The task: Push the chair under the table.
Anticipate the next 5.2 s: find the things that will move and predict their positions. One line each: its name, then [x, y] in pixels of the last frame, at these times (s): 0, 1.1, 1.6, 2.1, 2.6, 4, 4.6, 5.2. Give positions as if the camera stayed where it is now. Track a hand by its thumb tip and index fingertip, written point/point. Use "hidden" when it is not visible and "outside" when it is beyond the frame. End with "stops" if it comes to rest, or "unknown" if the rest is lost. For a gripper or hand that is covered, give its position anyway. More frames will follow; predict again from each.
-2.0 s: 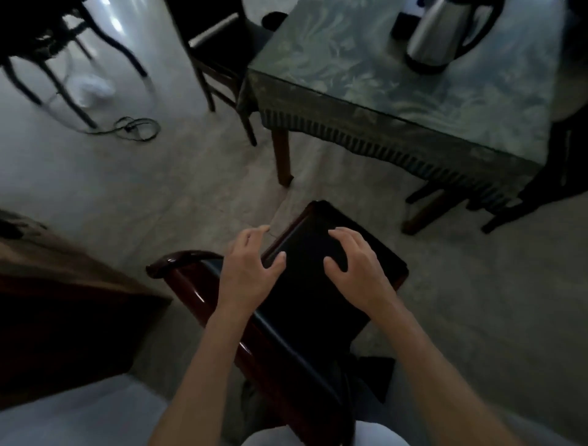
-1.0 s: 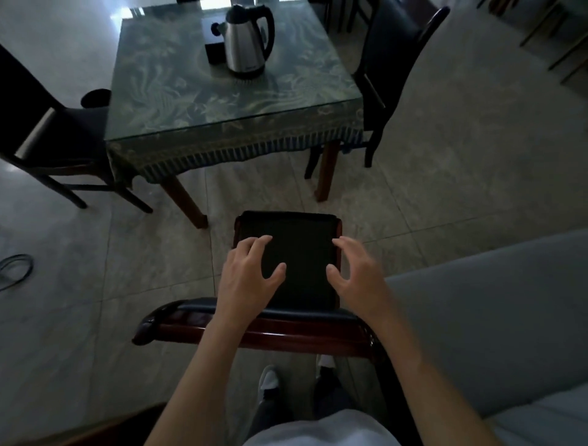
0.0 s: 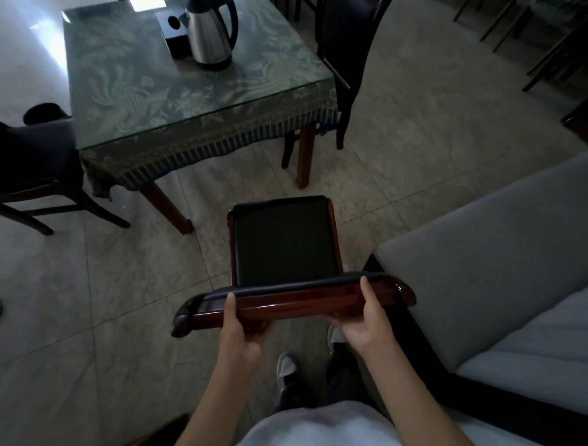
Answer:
dark wooden chair with black padding: [288, 278] [294, 275] [296, 269] [298, 271] [293, 268] [259, 197] [247, 177] [246, 177]
left hand: [239, 294]/[242, 301] [249, 303]/[237, 302] [263, 303]/[253, 302] [269, 301]/[262, 297] [256, 299]/[248, 295] [222, 197]/[218, 203] [207, 171]/[206, 172] [206, 169]/[204, 174]
right hand: [357, 278]/[347, 282] [354, 277]/[355, 272] [361, 256]/[359, 250] [361, 254]/[360, 248] [353, 254]/[353, 248] [303, 167]/[303, 166] [284, 142]/[285, 143] [284, 141]/[285, 140]

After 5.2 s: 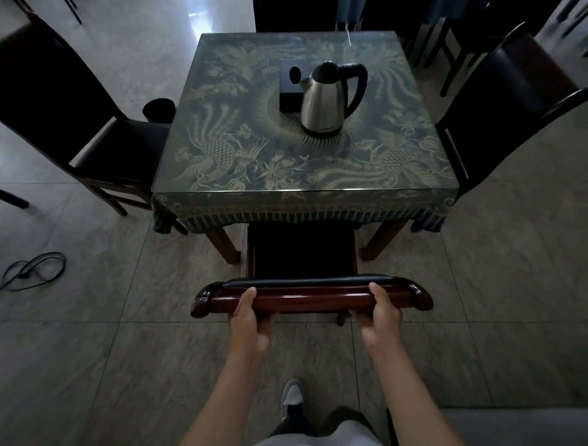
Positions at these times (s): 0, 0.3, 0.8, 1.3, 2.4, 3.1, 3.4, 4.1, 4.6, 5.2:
dark wooden chair with black padding: [305, 278] [305, 278] [307, 278] [288, 286] stops
left hand: [259, 289]/[256, 287] [258, 289]/[254, 287] [259, 300]/[257, 302] [277, 292]/[251, 258] [48, 296]/[6, 270] outside outside outside outside outside
right hand: [365, 285]/[367, 282] [368, 284]/[369, 282] [369, 303]/[361, 301] [363, 282]/[371, 255] [103, 270]/[107, 226] outside outside outside outside outside

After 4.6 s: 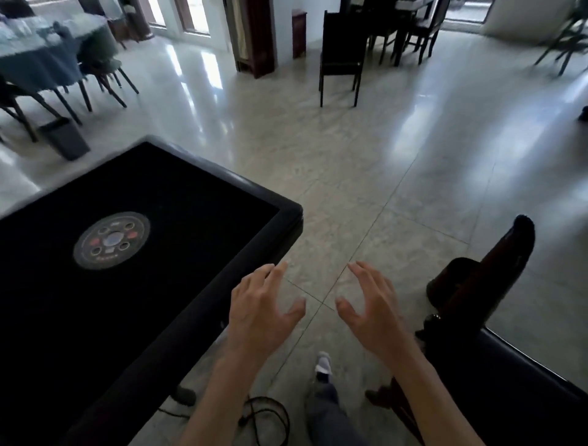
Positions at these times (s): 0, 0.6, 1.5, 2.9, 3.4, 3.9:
dark wooden chair with black padding: [478, 345] [478, 345] [478, 345] [473, 361] [460, 360] [478, 385]
left hand: [303, 296]/[284, 262] [410, 168]/[403, 148] [567, 230]/outside [524, 246]/[515, 261] [510, 256]/[507, 265] [528, 276]/[525, 284]
right hand: [337, 297]/[350, 264] [427, 183]/[446, 170] [580, 245]/outside [480, 296]/[471, 309] [476, 302]/[472, 321] [498, 336]/[494, 356]

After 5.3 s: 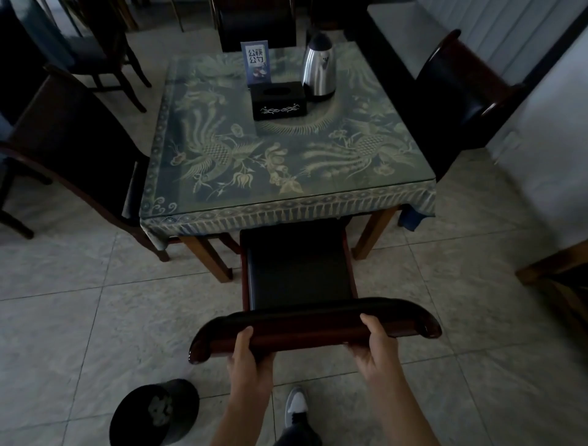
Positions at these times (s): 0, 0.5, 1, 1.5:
dark wooden chair with black padding: [303, 302] [297, 278] stops
left hand: [253, 329]/[249, 326] [253, 302]/[248, 302] [253, 299]/[251, 297] [258, 308]/[257, 309]
right hand: [355, 316]/[359, 311] [349, 290]/[352, 288] [350, 285]/[350, 286] [352, 294]/[347, 301]

